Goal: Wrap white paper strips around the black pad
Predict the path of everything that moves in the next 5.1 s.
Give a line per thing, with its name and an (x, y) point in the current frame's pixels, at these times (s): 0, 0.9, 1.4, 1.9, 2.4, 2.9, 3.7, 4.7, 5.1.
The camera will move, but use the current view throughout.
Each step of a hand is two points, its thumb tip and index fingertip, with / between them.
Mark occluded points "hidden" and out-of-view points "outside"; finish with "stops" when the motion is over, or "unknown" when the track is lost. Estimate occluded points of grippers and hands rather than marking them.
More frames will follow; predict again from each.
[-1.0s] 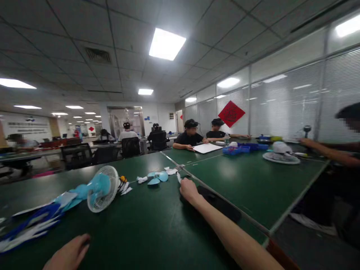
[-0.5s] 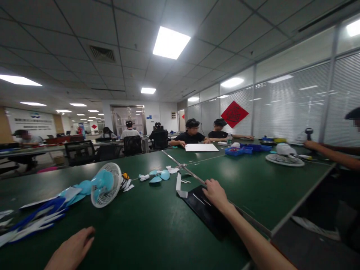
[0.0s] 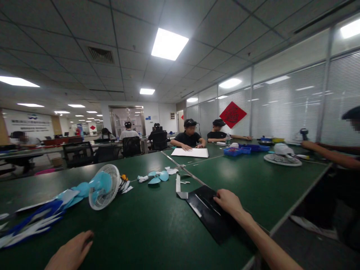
black glossy pad: (212, 211) (150, 249) (133, 249) (136, 250) (129, 243) (125, 245) stops
white branched paper strip: (178, 184) (178, 184) (178, 184) (178, 181) (181, 166) (148, 177) (122, 222) (124, 248) (123, 248)
left hand: (89, 243)/(91, 237) (110, 237)/(112, 228) (121, 248)/(121, 229) (120, 258)/(122, 229) (116, 246)/(114, 225) (113, 242)/(111, 223) (103, 219)/(106, 225) (102, 257)/(100, 262) (101, 259)/(98, 261)
right hand: (216, 196)/(218, 199) (150, 227)/(150, 222) (158, 198)/(161, 191) (181, 188)/(180, 189) (187, 173)/(185, 174) (167, 184)/(166, 187) (151, 213)/(150, 217) (154, 230)/(153, 230) (153, 230)/(152, 230)

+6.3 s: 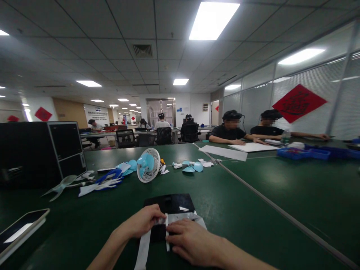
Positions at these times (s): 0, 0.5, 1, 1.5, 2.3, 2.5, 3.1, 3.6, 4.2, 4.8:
black glossy pad: (170, 215) (170, 215) (170, 215) (170, 215) (169, 217) (176, 214) (247, 210) (257, 211) stops
white branched paper strip: (168, 220) (167, 219) (168, 219) (168, 219) (243, 205) (243, 205) (243, 205) (243, 205) (243, 205) (243, 200)
left hand: (160, 219)/(168, 222) (153, 222)/(160, 223) (153, 223)/(155, 223) (152, 222)/(153, 223) (132, 202)/(132, 204) (132, 202)/(132, 205) (133, 205)/(134, 205) stops
right hand: (174, 251)/(166, 246) (178, 232)/(170, 228) (191, 220)/(189, 226) (192, 217)/(191, 220) (168, 204)/(167, 200) (177, 199)/(176, 196) (251, 194)/(253, 199) (275, 213)/(282, 222) (280, 236)/(277, 229) (274, 215)/(267, 210)

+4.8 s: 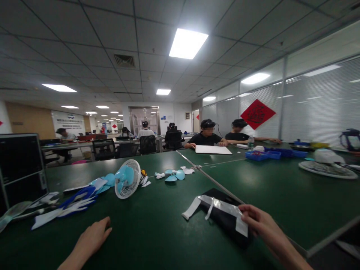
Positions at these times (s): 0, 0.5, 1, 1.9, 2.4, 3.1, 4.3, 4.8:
black glossy pad: (226, 213) (226, 213) (226, 213) (228, 211) (211, 212) (154, 242) (155, 239) (155, 237)
white branched paper strip: (215, 204) (205, 169) (200, 174) (189, 184) (189, 184) (189, 184) (192, 181) (187, 165)
left hand: (109, 229)/(110, 227) (109, 230)/(111, 226) (109, 231)/(111, 226) (110, 230)/(111, 226) (111, 228)/(112, 226) (136, 239)/(137, 218) (136, 241)/(135, 219) (137, 238)/(135, 217)
right hand: (239, 214)/(235, 210) (218, 175)/(216, 169) unknown

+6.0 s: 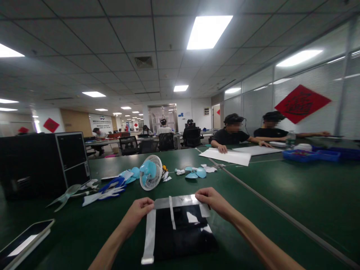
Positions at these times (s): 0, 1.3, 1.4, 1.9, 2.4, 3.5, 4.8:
white branched paper strip: (172, 202) (180, 235) (180, 234) (180, 235) (177, 235) (185, 234) (244, 170)
left hand: (156, 204)/(156, 207) (160, 239)/(158, 241) (160, 239)/(158, 240) (168, 237)/(181, 237) (167, 238)/(180, 241) (167, 238)/(181, 240) (148, 208)/(151, 209)
right hand: (194, 196)/(195, 202) (207, 228)/(204, 227) (207, 229)/(204, 228) (206, 228)/(202, 226) (191, 258)/(177, 257) outside/(177, 261) (186, 218)/(180, 209)

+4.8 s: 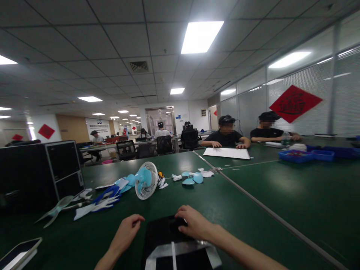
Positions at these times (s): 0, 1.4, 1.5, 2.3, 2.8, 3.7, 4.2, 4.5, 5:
black glossy pad: (175, 245) (213, 215) (233, 216) (267, 226) stops
white branched paper strip: (174, 249) (174, 249) (174, 249) (174, 249) (174, 249) (251, 216) (226, 173) (217, 186) (217, 191)
left hand: (141, 221)/(146, 221) (124, 222)/(127, 220) (123, 223)/(126, 221) (114, 226)/(116, 225) (111, 233)/(113, 231) (111, 234)/(112, 229) stops
right hand: (181, 230)/(175, 221) (217, 199)/(216, 199) (237, 200)/(238, 201) (268, 207)/(271, 206) (291, 243)/(296, 249) (276, 234)/(269, 231) (238, 186)/(234, 184) (221, 195)/(218, 197) (257, 205)/(256, 201)

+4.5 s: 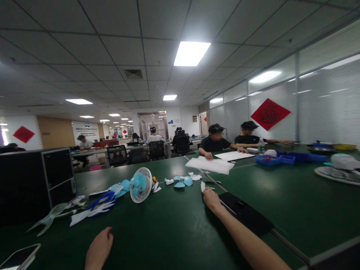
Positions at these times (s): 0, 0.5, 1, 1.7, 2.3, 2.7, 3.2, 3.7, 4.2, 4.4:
black glossy pad: (242, 214) (242, 214) (238, 214) (194, 229) (177, 245) (176, 241) (167, 239) (168, 238) stops
white branched paper strip: (203, 187) (203, 191) (203, 191) (203, 191) (203, 191) (203, 191) (203, 191) (203, 190) (206, 177) (203, 175)
left hand: (109, 233)/(111, 230) (111, 234)/(111, 230) (111, 234)/(111, 230) (114, 233)/(115, 229) (148, 231)/(147, 221) (163, 244)/(160, 221) (154, 240)/(151, 220) stops
right hand: (206, 194)/(204, 197) (233, 201)/(233, 198) (243, 202)/(244, 205) (195, 212)/(192, 211) (177, 222)/(173, 220) (189, 214)/(189, 214) (189, 211)/(187, 206) (203, 198)/(205, 195) (216, 188)/(214, 189) (214, 183)/(211, 182)

